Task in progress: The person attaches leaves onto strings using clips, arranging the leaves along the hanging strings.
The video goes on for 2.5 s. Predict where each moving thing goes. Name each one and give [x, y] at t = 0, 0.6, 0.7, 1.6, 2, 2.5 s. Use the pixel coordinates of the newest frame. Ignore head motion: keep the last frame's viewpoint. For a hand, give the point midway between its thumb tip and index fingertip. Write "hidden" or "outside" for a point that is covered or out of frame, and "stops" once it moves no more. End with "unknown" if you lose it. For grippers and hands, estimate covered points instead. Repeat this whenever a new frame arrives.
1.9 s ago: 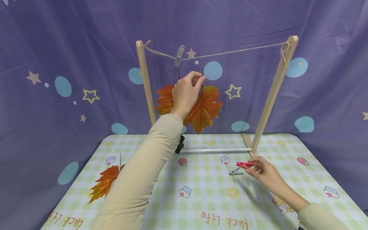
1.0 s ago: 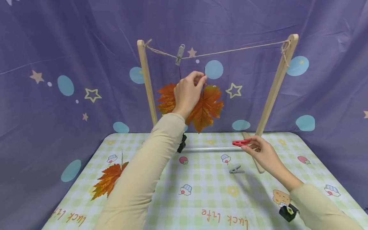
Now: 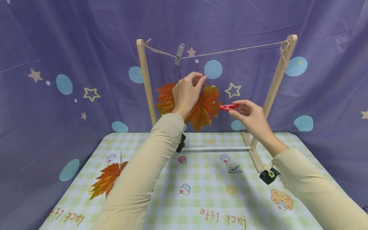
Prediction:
red clothespin: [229, 107] [223, 89] [222, 84] [215, 62] [212, 54] [210, 53]
right hand: [225, 107] [219, 88] [219, 82] [214, 61] [209, 52] [208, 49]

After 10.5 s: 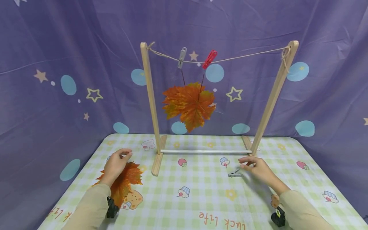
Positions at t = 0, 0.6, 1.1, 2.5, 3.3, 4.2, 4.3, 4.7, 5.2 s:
orange maple leaf: [123, 181] [123, 181] [124, 178] [121, 181] [128, 176] [149, 178] [152, 176] [163, 172] [182, 163]
left hand: [127, 151] [119, 159] [117, 162] [117, 158] [124, 149] [150, 149] [153, 149] [165, 149] [181, 141]
right hand: [236, 163] [235, 164] [234, 165] [229, 174] stops

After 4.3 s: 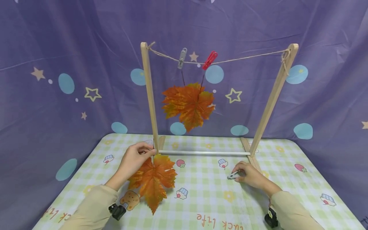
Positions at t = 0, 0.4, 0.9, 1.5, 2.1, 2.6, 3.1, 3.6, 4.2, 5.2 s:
orange maple leaf: [153, 178] [164, 174] [181, 165] [199, 156] [213, 143] [220, 134] [221, 125] [223, 120] stops
gray clothespin: [235, 175] [235, 175] [234, 175] [234, 174] [236, 172] [241, 156] [249, 134] [254, 114] [250, 91] [242, 58]
left hand: [151, 150] [164, 149] [180, 142] [201, 133] [216, 118] [223, 107] [223, 98] [225, 93] stops
right hand: [228, 177] [228, 176] [228, 176] [229, 176] [230, 170] [237, 154] [246, 134] [251, 114] [247, 90] [241, 55]

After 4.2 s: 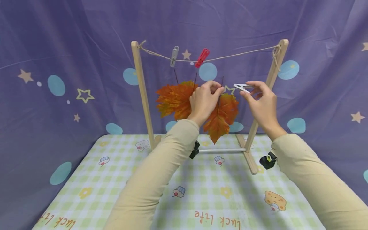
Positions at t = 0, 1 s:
gray clothespin: [243, 88] [234, 55]
right hand: [240, 87] [233, 52]

